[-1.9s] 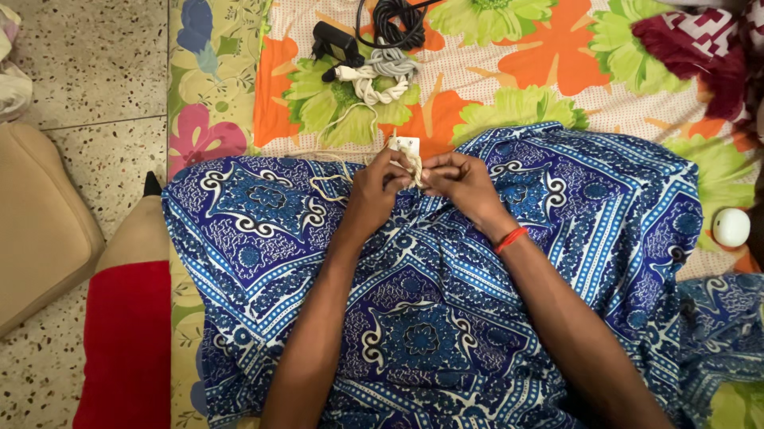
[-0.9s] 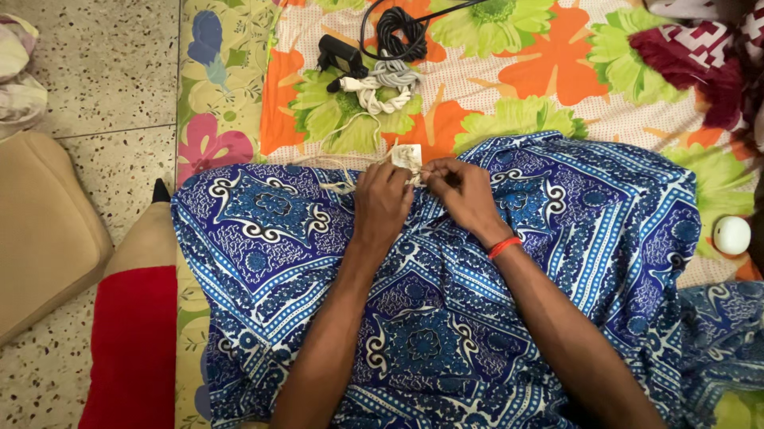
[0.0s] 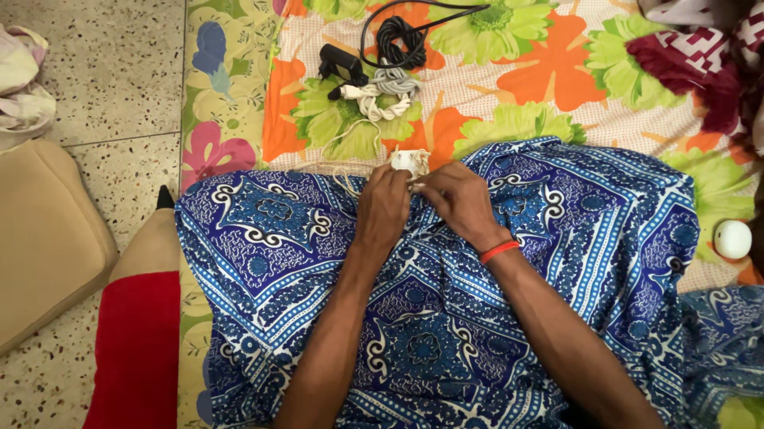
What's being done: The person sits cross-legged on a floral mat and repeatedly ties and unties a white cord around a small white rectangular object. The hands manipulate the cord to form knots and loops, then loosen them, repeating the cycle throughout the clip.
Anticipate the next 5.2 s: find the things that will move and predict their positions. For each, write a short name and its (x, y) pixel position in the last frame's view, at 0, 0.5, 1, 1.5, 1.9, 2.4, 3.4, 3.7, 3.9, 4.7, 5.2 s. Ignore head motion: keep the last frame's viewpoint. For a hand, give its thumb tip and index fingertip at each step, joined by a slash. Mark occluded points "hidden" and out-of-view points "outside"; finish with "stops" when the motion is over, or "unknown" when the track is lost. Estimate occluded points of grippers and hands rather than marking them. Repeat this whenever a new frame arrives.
left hand: (406, 183)/(407, 176) (395, 179)/(402, 172) (391, 181)/(403, 164) (394, 180)/(399, 170) (393, 189)/(402, 174) (394, 194)/(407, 170) (398, 181)/(399, 169) (402, 179)/(397, 167) (404, 182)/(403, 173) (398, 181)/(401, 175) (393, 188)/(398, 174)
right hand: (422, 189)/(419, 184) (438, 181)/(440, 181) (425, 193)/(428, 185) (464, 171)/(458, 175) (435, 190)/(435, 182) (424, 209)/(424, 190) (435, 199)/(435, 180) (423, 193)/(430, 180) (426, 197)/(429, 187) (424, 197)/(431, 182) (425, 198)/(427, 190)

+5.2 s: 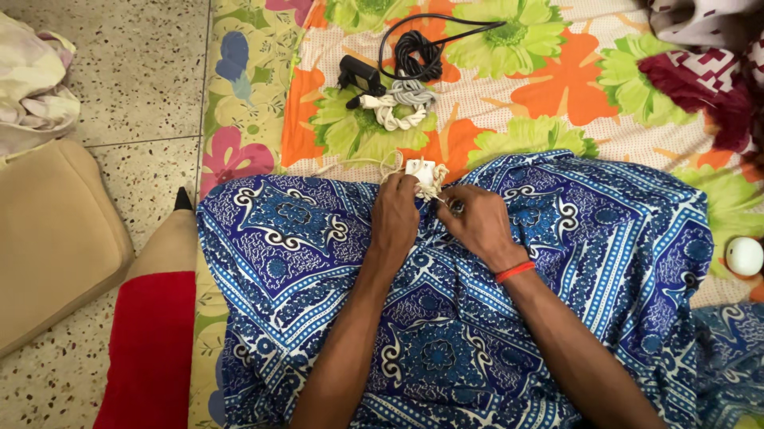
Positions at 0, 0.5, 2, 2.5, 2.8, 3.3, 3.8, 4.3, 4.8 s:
thin tangled white cord: (433, 191) (434, 190) (439, 202) (438, 197) (441, 197) (438, 198) (443, 198) (454, 206) (437, 195)
left hand: (409, 196)/(414, 183) (417, 189)/(412, 181) (407, 190)/(408, 180) (418, 189)/(416, 173) (420, 170)/(453, 145) (414, 138)/(428, 134) (418, 218)/(433, 197) (423, 208)/(424, 190) (422, 197)/(419, 188)
right hand: (441, 207)/(443, 199) (448, 197)/(448, 191) (453, 200)/(445, 204) (434, 218)/(453, 185) (442, 214)/(454, 202) (442, 211)/(456, 202) (438, 216)/(444, 212) (477, 179)/(461, 189) (438, 212)/(447, 190)

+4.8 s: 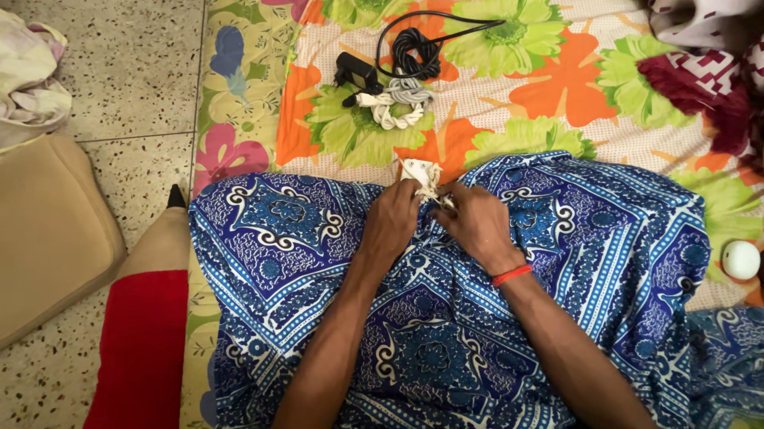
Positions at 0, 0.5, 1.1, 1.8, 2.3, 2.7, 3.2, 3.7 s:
thin tangled white cord: (434, 194) (436, 194) (435, 193) (461, 179) (460, 175) (463, 178) (456, 179) (455, 181)
left hand: (419, 196)/(416, 187) (408, 193)/(413, 183) (413, 197)/(414, 187) (411, 197)/(409, 186) (419, 196)/(410, 171) (406, 190)/(404, 182) (401, 183)/(403, 178) (430, 210)/(426, 198)
right hand: (435, 212)/(445, 189) (438, 212)/(444, 205) (439, 211)/(445, 186) (488, 184)/(487, 166) (431, 211)/(434, 194) (505, 177)/(493, 180) (435, 210)/(443, 200) (436, 229)/(440, 222)

